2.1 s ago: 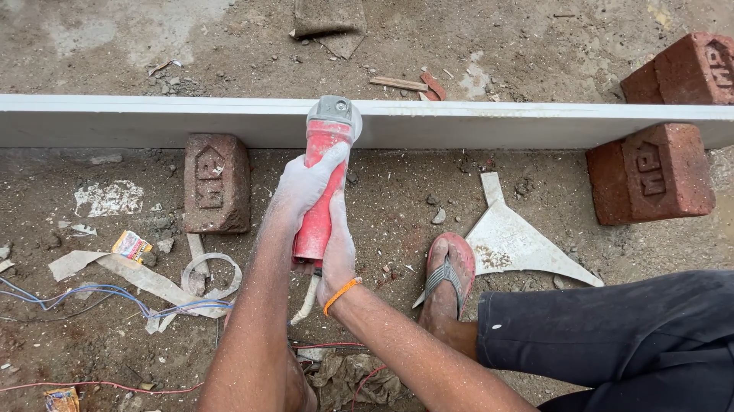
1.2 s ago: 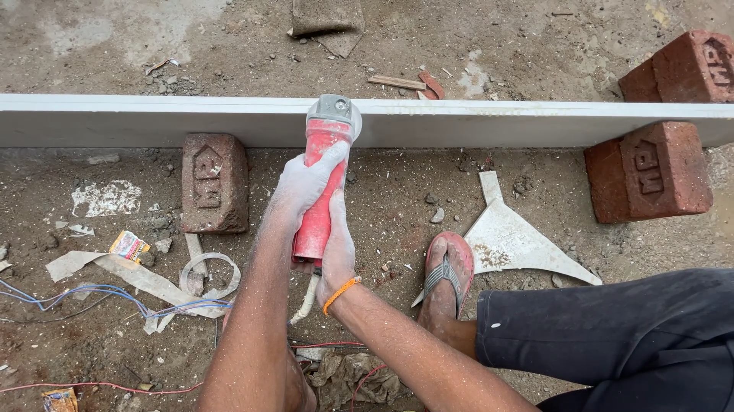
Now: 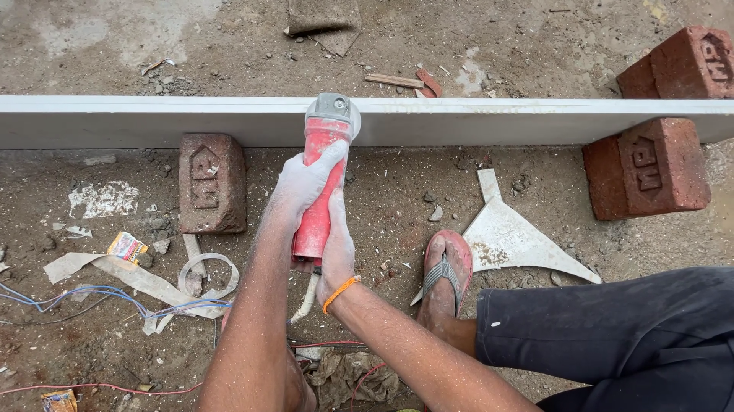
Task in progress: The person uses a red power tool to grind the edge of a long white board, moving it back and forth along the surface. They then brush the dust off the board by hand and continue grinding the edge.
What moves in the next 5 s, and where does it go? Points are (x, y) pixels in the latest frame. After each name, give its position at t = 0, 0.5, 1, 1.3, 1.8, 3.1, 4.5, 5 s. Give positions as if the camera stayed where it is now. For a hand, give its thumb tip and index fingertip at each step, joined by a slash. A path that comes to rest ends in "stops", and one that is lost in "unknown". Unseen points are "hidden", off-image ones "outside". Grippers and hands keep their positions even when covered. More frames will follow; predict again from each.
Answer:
red angle grinder: (321, 174) (323, 174) (325, 173) (325, 174) (326, 174) (328, 174) (329, 175) (302, 174)
left hand: (342, 148)/(332, 166) (343, 148)/(334, 165) (344, 148)/(334, 165) (345, 148)/(336, 165) (345, 148)/(338, 164) (347, 147)/(339, 164) (350, 148)/(340, 164) (321, 147)/(316, 163)
right hand: (338, 196)/(303, 208) (339, 196)/(306, 207) (342, 197)/(306, 206) (342, 197)/(306, 206) (342, 197)/(307, 207) (346, 195)/(308, 209) (346, 196)/(311, 206) (323, 193)/(288, 211)

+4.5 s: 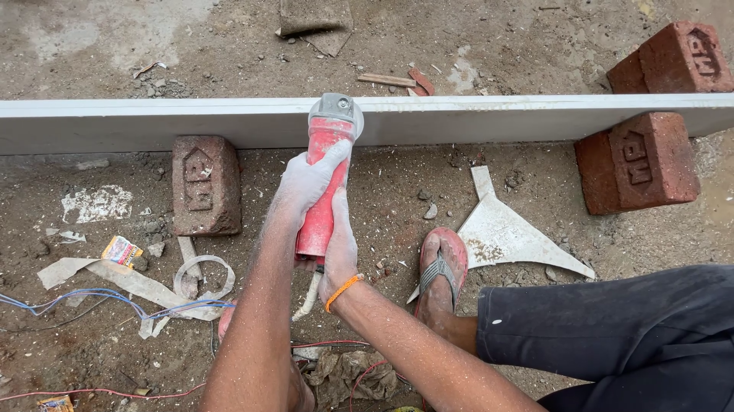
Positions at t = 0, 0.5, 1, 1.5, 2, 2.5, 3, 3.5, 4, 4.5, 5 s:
red angle grinder: (325, 174) (298, 173) (310, 175) (313, 174) (307, 175) (306, 174) (310, 175) (269, 177) (302, 176) (280, 176) (276, 177)
left hand: (345, 147)/(336, 163) (316, 146)/(312, 162) (327, 149)/(318, 165) (329, 149)/(319, 165) (323, 148)/(317, 164) (322, 149)/(314, 165) (326, 148)/(319, 165) (284, 147)/(286, 162) (319, 149)/(312, 166) (294, 147)/(295, 164) (291, 150)/(291, 167)
right hand: (342, 195)/(307, 205) (319, 192)/(284, 211) (328, 195)/(293, 202) (328, 198)/(292, 201) (322, 197)/(288, 202) (321, 196)/(288, 200) (325, 197)/(290, 202) (290, 196)/(258, 219) (318, 195)/(282, 199) (296, 194)/(263, 210) (292, 196)/(260, 209)

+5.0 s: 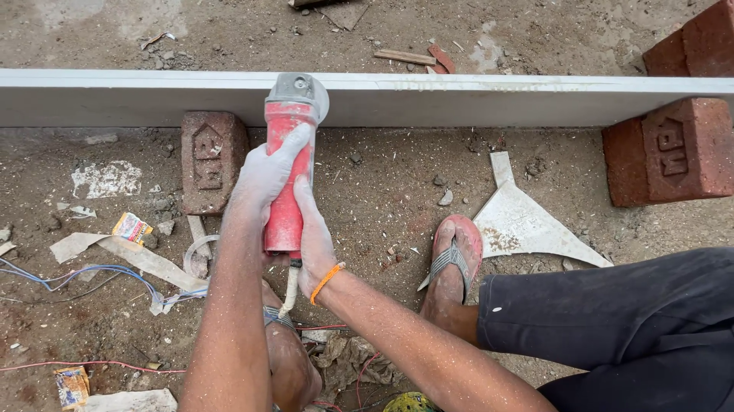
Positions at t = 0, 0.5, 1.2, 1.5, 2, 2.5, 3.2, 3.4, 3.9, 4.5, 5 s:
red angle grinder: (289, 162) (287, 164) (322, 164) (335, 161) (342, 160) (345, 160) (347, 160) stops
left hand: (305, 134)/(304, 152) (298, 132)/(300, 149) (334, 139)/(332, 154) (344, 139)/(349, 150) (353, 137)/(356, 153) (357, 137)/(359, 153) (359, 139)/(360, 155) unknown
right hand: (306, 183)/(273, 195) (294, 185)/(264, 202) (336, 184)/(302, 194) (354, 180)/(312, 202) (359, 179)/(317, 196) (362, 179)/(321, 192) stops

